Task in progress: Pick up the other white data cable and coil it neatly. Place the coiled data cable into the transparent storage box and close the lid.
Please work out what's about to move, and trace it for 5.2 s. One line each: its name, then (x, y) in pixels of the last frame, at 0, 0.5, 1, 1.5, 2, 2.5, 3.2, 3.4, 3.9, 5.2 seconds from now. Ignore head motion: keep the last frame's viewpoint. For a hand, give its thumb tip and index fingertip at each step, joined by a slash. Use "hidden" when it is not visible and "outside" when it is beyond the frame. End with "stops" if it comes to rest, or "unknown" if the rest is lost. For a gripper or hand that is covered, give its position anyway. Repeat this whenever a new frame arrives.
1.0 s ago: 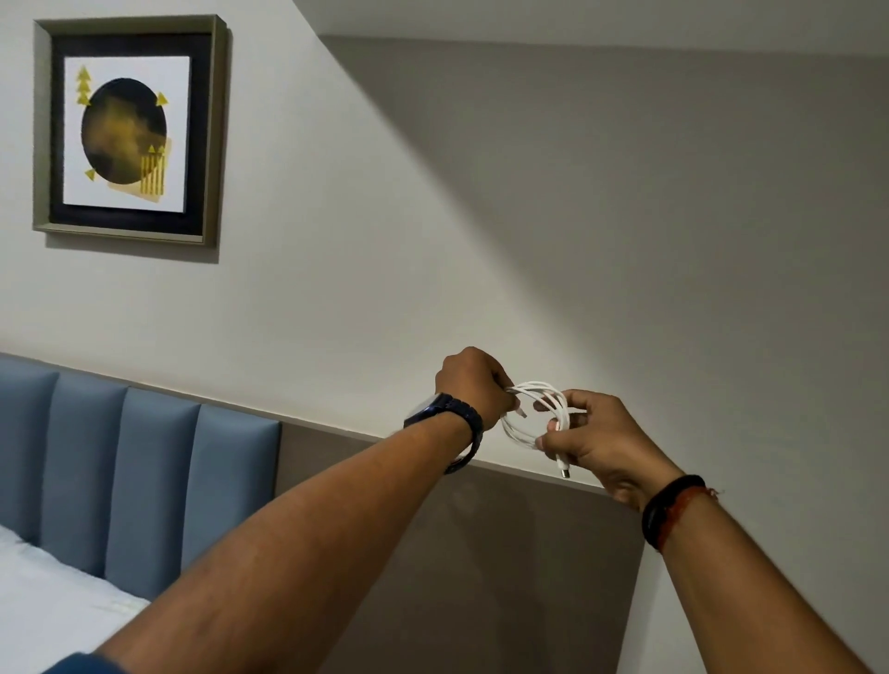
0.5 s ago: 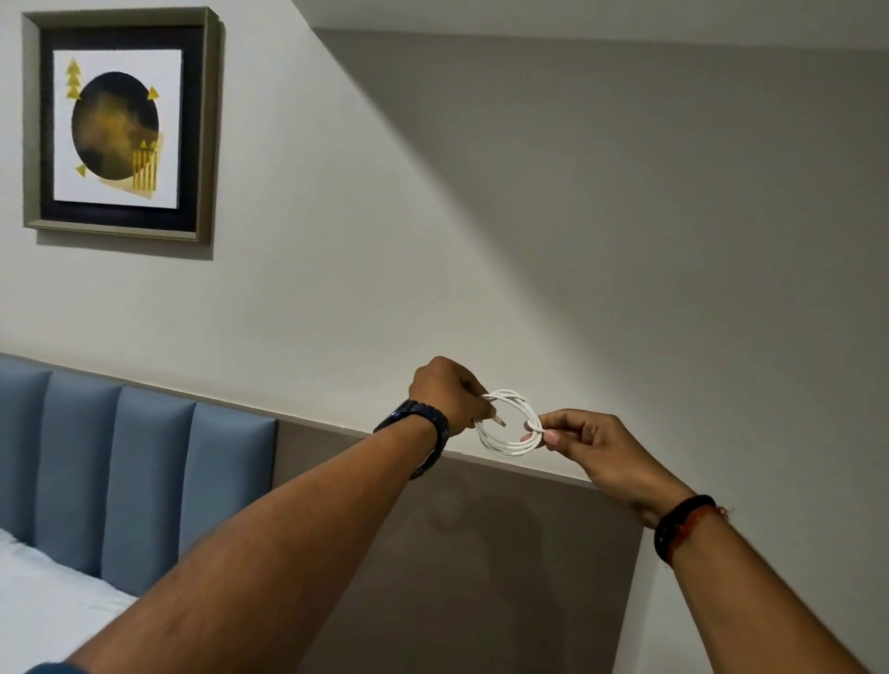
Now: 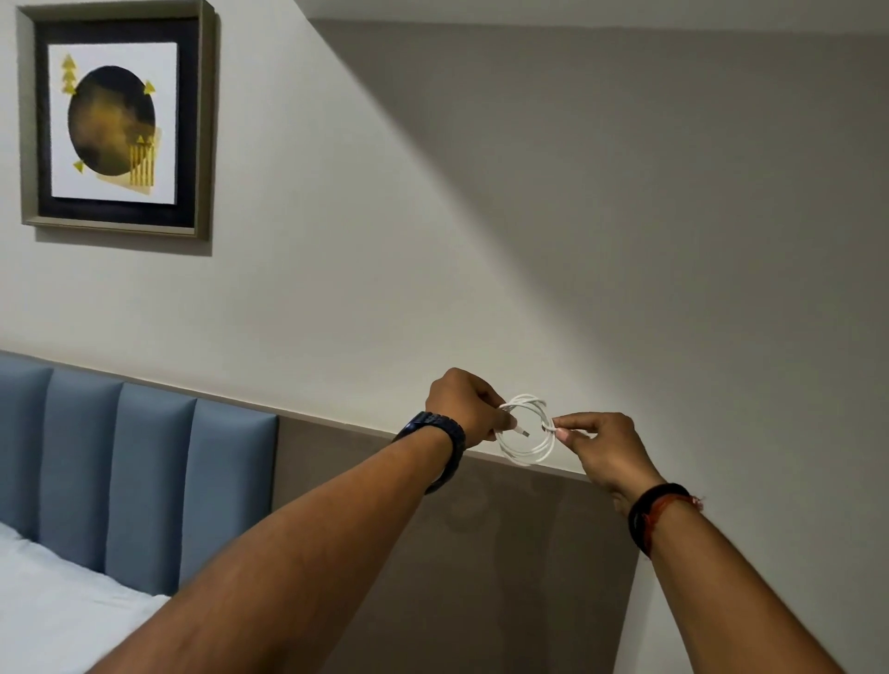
coiled white data cable: (525, 429) (533, 433) (523, 532) outside outside outside outside outside outside outside
left hand: (513, 424)/(505, 417) (522, 428)/(514, 421) (515, 522)/(504, 513) outside outside outside outside outside outside outside
right hand: (558, 427)/(551, 419) (545, 432)/(550, 447) (529, 536)/(536, 531) outside outside outside outside outside outside outside

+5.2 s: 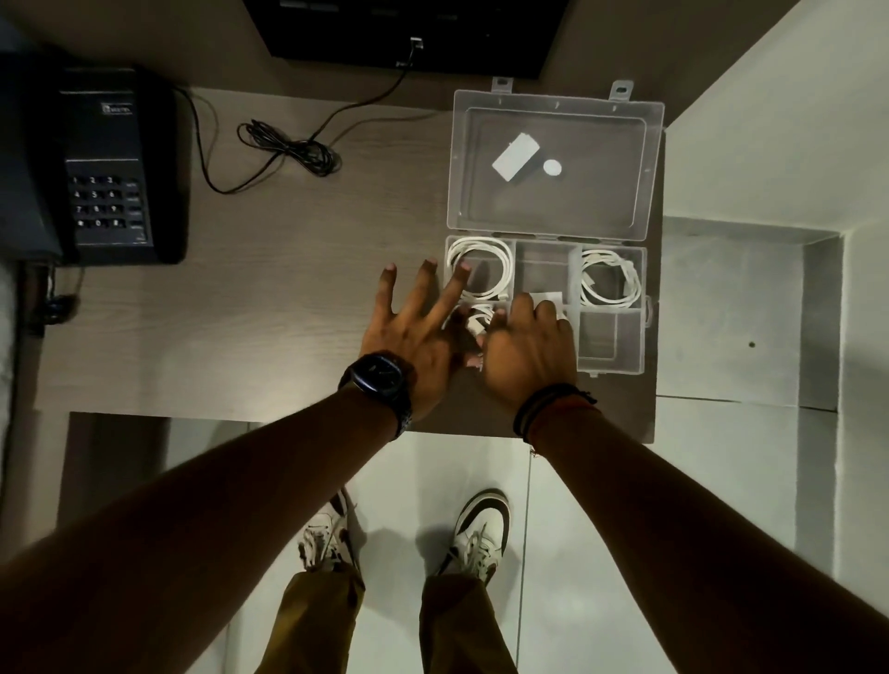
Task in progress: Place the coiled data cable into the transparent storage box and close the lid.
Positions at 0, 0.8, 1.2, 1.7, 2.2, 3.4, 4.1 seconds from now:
transparent storage box with hinged lid: (547, 278) (542, 282) (540, 277) (538, 288) (534, 290) (530, 313) (537, 228)
left hand: (472, 351)/(469, 300) (453, 315)/(434, 304) (466, 305)/(433, 282) (456, 207)/(463, 198) (454, 223)/(462, 199) (468, 371)/(471, 297) (498, 289)/(476, 220)
right hand: (477, 340)/(500, 322) (489, 331)/(499, 324) (492, 298)/(507, 298) (617, 237)/(636, 219) (676, 239)/(661, 240) (568, 389)/(579, 342) (572, 306)/(594, 253)

